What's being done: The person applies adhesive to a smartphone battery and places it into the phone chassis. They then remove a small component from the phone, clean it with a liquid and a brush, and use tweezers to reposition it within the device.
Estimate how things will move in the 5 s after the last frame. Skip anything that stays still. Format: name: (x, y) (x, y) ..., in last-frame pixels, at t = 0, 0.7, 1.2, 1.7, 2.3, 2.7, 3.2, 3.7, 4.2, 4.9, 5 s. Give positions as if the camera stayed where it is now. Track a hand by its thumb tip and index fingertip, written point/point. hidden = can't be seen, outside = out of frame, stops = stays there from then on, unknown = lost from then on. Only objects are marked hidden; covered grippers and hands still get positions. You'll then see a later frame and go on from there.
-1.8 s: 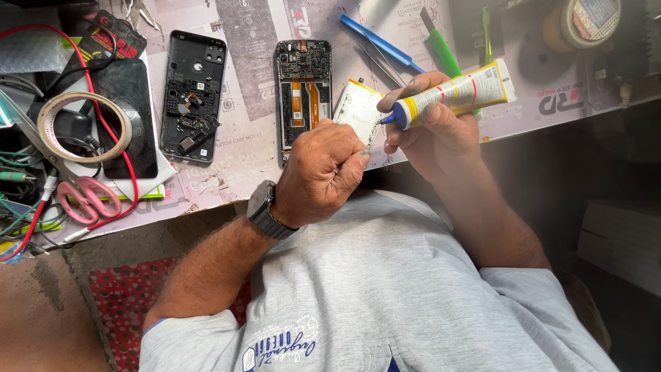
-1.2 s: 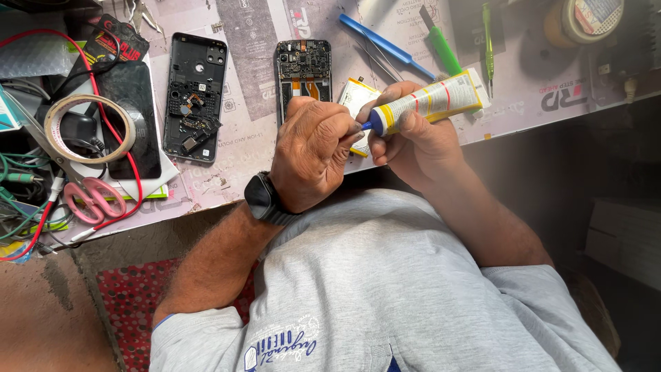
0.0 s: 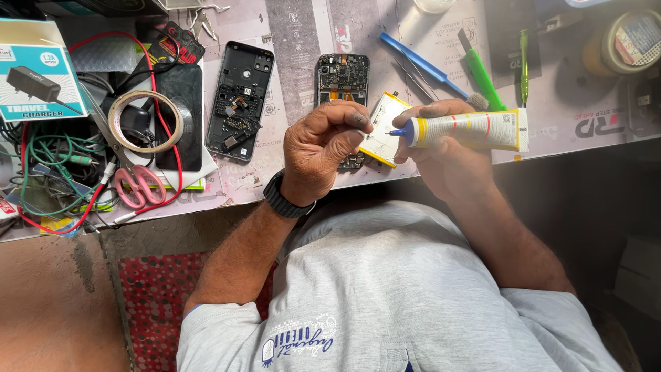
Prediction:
yellow and white glue tube: (463, 131) (449, 125) (435, 128) (424, 133) (434, 134) (434, 133) (423, 132) (439, 122) (451, 119) (459, 138) (472, 122)
left hand: (357, 135)/(360, 123) (368, 154)/(360, 148) (368, 152)/(372, 144) (353, 151)/(356, 140) (324, 140)/(320, 157) (353, 176)/(352, 171) (365, 169)/(349, 183) (341, 158)/(350, 165) (331, 161)/(318, 172) (349, 177)/(354, 167) (349, 180)/(348, 149)
right hand: (443, 144)/(429, 115) (444, 137)/(417, 114) (434, 138)/(405, 125) (411, 141)/(390, 129) (423, 146)/(406, 129) (429, 146)/(405, 130) (436, 132)/(402, 134) (451, 128)/(417, 125) (449, 133)/(423, 115) (419, 164)/(411, 135) (431, 146)/(433, 117)

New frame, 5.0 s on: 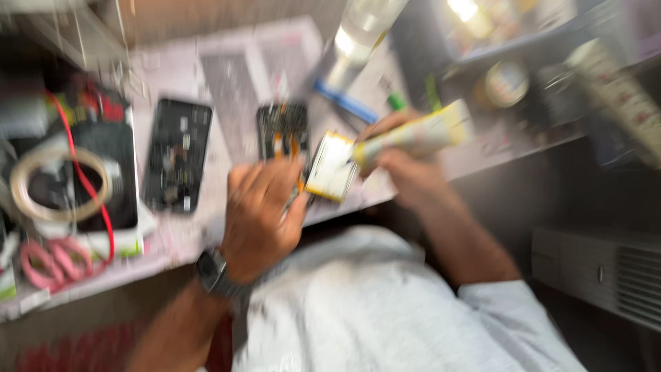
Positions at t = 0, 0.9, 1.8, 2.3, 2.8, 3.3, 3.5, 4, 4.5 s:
yellow and white glue tube: (413, 136) (382, 129) (379, 128) (378, 131) (380, 125) (380, 124) (377, 131) (374, 132) (377, 127)
silver phone battery with yellow edges: (333, 166) (323, 152) (318, 151) (316, 148) stops
left hand: (301, 199)/(299, 168) (350, 187)/(290, 162) (337, 186)/(288, 153) (330, 184)/(289, 153) stops
right hand: (379, 160)/(377, 132) (371, 139)/(370, 126) (367, 136)/(372, 121) (366, 137)/(371, 121) (372, 132)/(373, 119) (373, 130)/(372, 117) (362, 138)/(370, 123) stops

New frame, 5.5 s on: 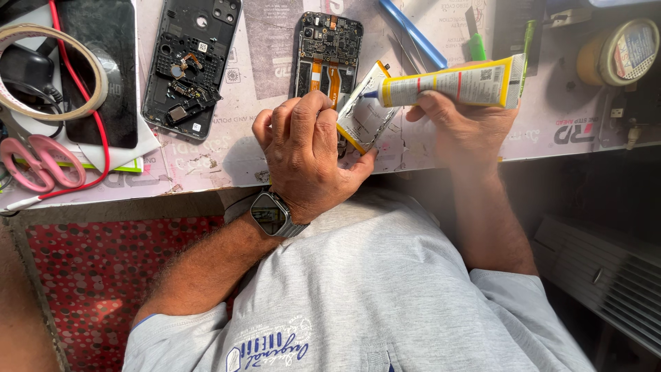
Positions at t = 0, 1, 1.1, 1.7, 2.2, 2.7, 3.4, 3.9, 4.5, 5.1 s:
yellow and white glue tube: (448, 86) (452, 80) (453, 80) (456, 77) (482, 114) (454, 138) (464, 128) (463, 127) (457, 131) (465, 121)
silver phone battery with yellow edges: (367, 107) (368, 108) (367, 109) (370, 109) (371, 107) (381, 105) stops
right hand: (427, 94)/(443, 75) (428, 84)/(444, 70) (430, 83)/(446, 69) (434, 80)/(448, 67) (459, 117)/(475, 100) (436, 144)/(454, 125) (442, 133)/(458, 116) (441, 130)/(457, 114) (434, 136)/(449, 120) (440, 126)/(457, 111)

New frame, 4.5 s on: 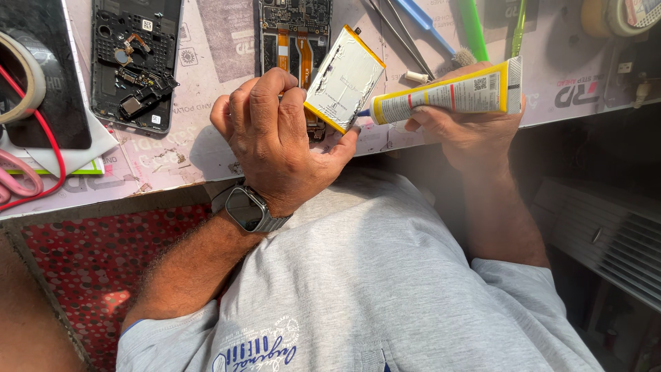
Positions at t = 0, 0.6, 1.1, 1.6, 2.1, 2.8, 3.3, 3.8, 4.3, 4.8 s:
yellow and white glue tube: (445, 97) (454, 85) (451, 88) (457, 82) (461, 77) (467, 68) (615, 56) (618, 70) (606, 69) (608, 61)
silver phone battery with yellow edges: (345, 80) (346, 80) (348, 80) (348, 80) (350, 81) (351, 81) (393, 88) stops
left hand: (344, 127)/(301, 89) (346, 127)/(301, 89) (345, 128)/(302, 90) (347, 130)/(303, 88) (347, 130)/(301, 90) (349, 130)/(303, 90) (364, 134)/(305, 89) (436, 65)/(425, 68) (425, 77)/(432, 71) (435, 70)/(440, 73)
right hand: (420, 105)/(435, 85) (426, 93)/(445, 74) (426, 95)/(444, 74) (430, 89)/(443, 72) (433, 83)/(448, 66) (440, 77)/(451, 62) (643, 71)/(609, 40) (632, 86)/(596, 62) (607, 85)/(584, 52) (609, 77)/(589, 40)

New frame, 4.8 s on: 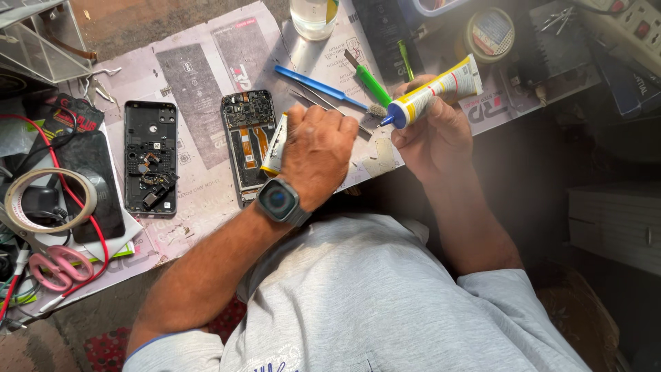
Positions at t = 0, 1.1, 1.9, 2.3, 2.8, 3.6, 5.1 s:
yellow and white glue tube: (434, 93) (344, 121) (345, 125) (346, 125) (352, 123) (365, 124) hidden
small white glue cap: hidden (291, 161) (298, 158) (299, 159) (301, 159) (295, 148) hidden
left hand: (343, 130)/(348, 130) (287, 167)/(293, 162) (291, 163)/(296, 161) (295, 163)/(298, 162) (297, 161)/(298, 162) (304, 162)/(283, 151) (287, 162)/(291, 158)
right hand: (438, 102)/(418, 85) (356, 117)/(329, 121) (356, 120)/(331, 124) (357, 120)/(331, 124) (361, 123)/(336, 123) (345, 139)/(342, 115) unknown

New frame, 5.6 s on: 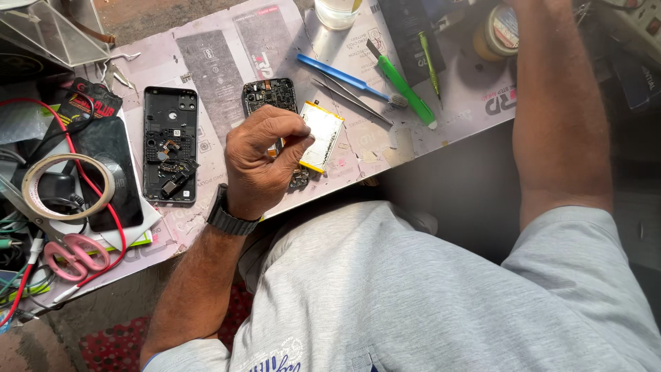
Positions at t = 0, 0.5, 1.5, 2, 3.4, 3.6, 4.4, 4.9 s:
silver phone battery with yellow edges: (318, 136) (318, 136) (319, 138) (314, 131) (277, 145) (277, 144) (286, 149) (286, 149)
left hand: (312, 138)/(307, 133) (281, 132)/(286, 122) (328, 165)/(289, 118) (294, 164)/(287, 130) (265, 182)/(245, 167) (272, 189)/(256, 173) (282, 198)/(257, 171) (287, 203)/(261, 168)

